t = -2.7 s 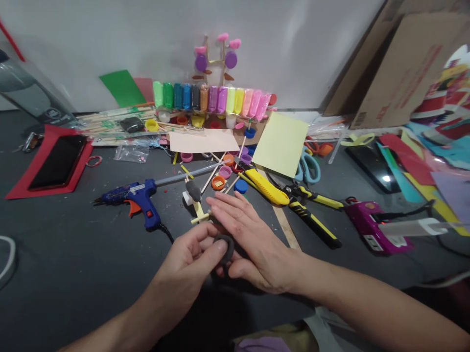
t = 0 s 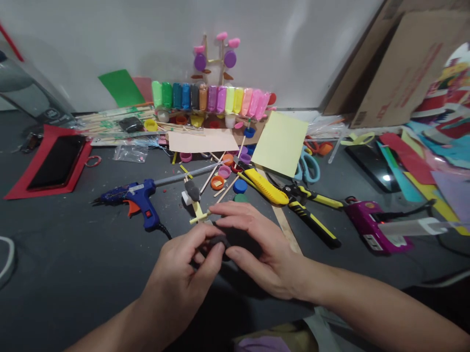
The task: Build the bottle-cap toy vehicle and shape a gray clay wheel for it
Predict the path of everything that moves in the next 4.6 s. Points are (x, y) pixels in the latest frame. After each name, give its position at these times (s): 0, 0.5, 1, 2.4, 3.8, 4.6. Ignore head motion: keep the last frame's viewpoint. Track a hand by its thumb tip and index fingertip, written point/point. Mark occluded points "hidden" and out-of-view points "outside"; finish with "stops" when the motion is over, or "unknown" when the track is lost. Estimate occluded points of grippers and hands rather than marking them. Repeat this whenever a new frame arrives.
left hand: (220, 241)/(230, 242) (224, 243)/(228, 240) (226, 245)/(229, 248) (237, 252)/(242, 241) (236, 251)/(241, 241) (241, 253)/(244, 256)
right hand: (225, 249)/(214, 228) (232, 238)/(225, 234) (231, 241)/(221, 239) (235, 241)/(229, 236) (233, 245)/(228, 238) (235, 242)/(226, 239)

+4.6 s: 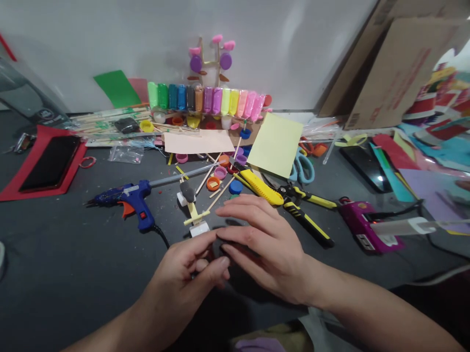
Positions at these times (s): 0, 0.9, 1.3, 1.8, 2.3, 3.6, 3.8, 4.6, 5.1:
gray clay wheel: (218, 247) (216, 250) (215, 251) (215, 252) (215, 247) (202, 238) stops
left hand: (234, 253)/(238, 257) (222, 230)/(227, 263) (221, 228)/(226, 269) (202, 229)/(226, 272) (206, 220)/(244, 230) (216, 229)/(224, 217) (216, 227)/(223, 213) (214, 226)/(217, 212) (210, 225)/(215, 208)
right hand: (228, 243)/(219, 240) (224, 247)/(215, 243) (227, 247)/(217, 241) (221, 249)/(213, 243) (224, 244)/(216, 240) (226, 244)/(211, 227) (219, 256)/(207, 230) (207, 271)/(199, 223) (206, 272)/(201, 221)

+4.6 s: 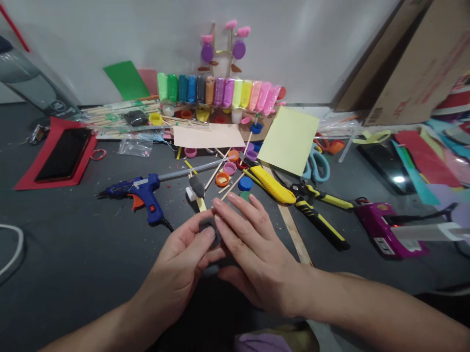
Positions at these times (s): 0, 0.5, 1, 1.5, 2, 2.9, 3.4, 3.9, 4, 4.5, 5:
gray clay wheel: (210, 233) (212, 234) (219, 240) (228, 244) (231, 250) (227, 250) (225, 246) (224, 242) stops
left hand: (227, 223)/(230, 208) (222, 221)/(228, 204) (234, 233)/(241, 216) (242, 240)/(240, 231) (247, 244)/(238, 243) (240, 240)/(242, 233) (238, 236)/(244, 238) (243, 233)/(247, 222) (241, 235)/(247, 223) (239, 235)/(246, 222) (235, 232)/(241, 215)
right hand: (218, 268)/(210, 219) (217, 269)/(212, 217) (230, 245)/(216, 214) (248, 269)/(226, 228) (250, 277)/(225, 240) (243, 291)/(215, 231) (236, 296)/(212, 215) (232, 297)/(212, 212) (233, 296)/(212, 211) (230, 300)/(209, 215) (225, 301)/(209, 214)

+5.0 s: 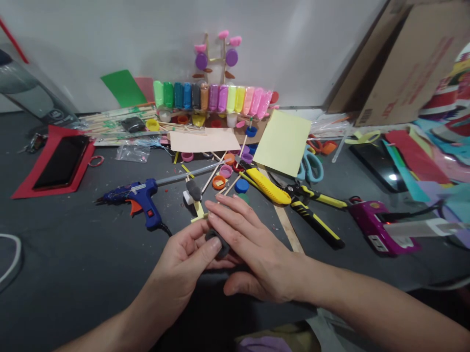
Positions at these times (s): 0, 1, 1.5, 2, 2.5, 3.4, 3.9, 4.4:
gray clay wheel: (217, 244) (223, 249) (224, 249) (226, 250) (224, 247) (223, 248) (224, 247) (227, 251)
left hand: (230, 234)/(236, 217) (237, 240)/(236, 229) (236, 241)/(238, 225) (236, 239)/(245, 237) (239, 236)/(242, 244) (240, 237)/(233, 251) (229, 237)/(237, 237) (230, 236)/(242, 241)
right hand: (221, 302)/(205, 217) (229, 284)/(207, 220) (224, 285)/(206, 218) (218, 291)/(209, 212) (220, 294)/(209, 209) (231, 258)/(212, 216) (239, 256)/(229, 239) (239, 264)/(233, 257)

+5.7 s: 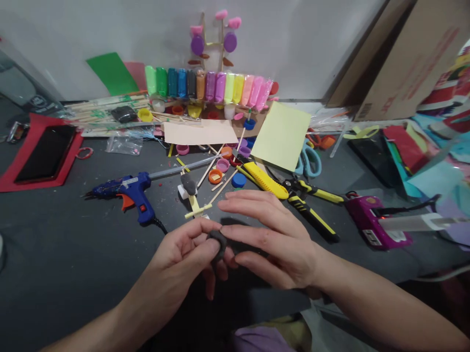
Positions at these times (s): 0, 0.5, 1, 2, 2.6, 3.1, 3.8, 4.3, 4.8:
gray clay wheel: (217, 244) (214, 242) (209, 239) (221, 241) (220, 237) (228, 244) (228, 254) (230, 256) (226, 243)
thin wooden stick: (223, 187) (223, 187) (223, 187) (223, 187) (223, 187) (223, 187) (217, 205) (293, 181) (295, 203)
pale yellow paper sheet: (281, 136) (281, 136) (281, 136) (281, 136) (284, 131) (287, 135) (291, 130) stops
left hand: (229, 233)/(230, 239) (224, 232)/(228, 250) (223, 227)/(225, 232) (220, 226)/(232, 226) (190, 208)/(232, 204) (225, 250)/(242, 214) (238, 266)/(251, 234) (241, 267)/(248, 233) (226, 248)/(241, 223)
right hand: (240, 261)/(223, 235) (232, 270)/(212, 229) (225, 278)/(210, 224) (219, 258)/(212, 226) (254, 173)/(253, 174) (252, 173)/(250, 175) (219, 204)/(223, 205) (270, 181)/(263, 182) (276, 207)/(266, 210)

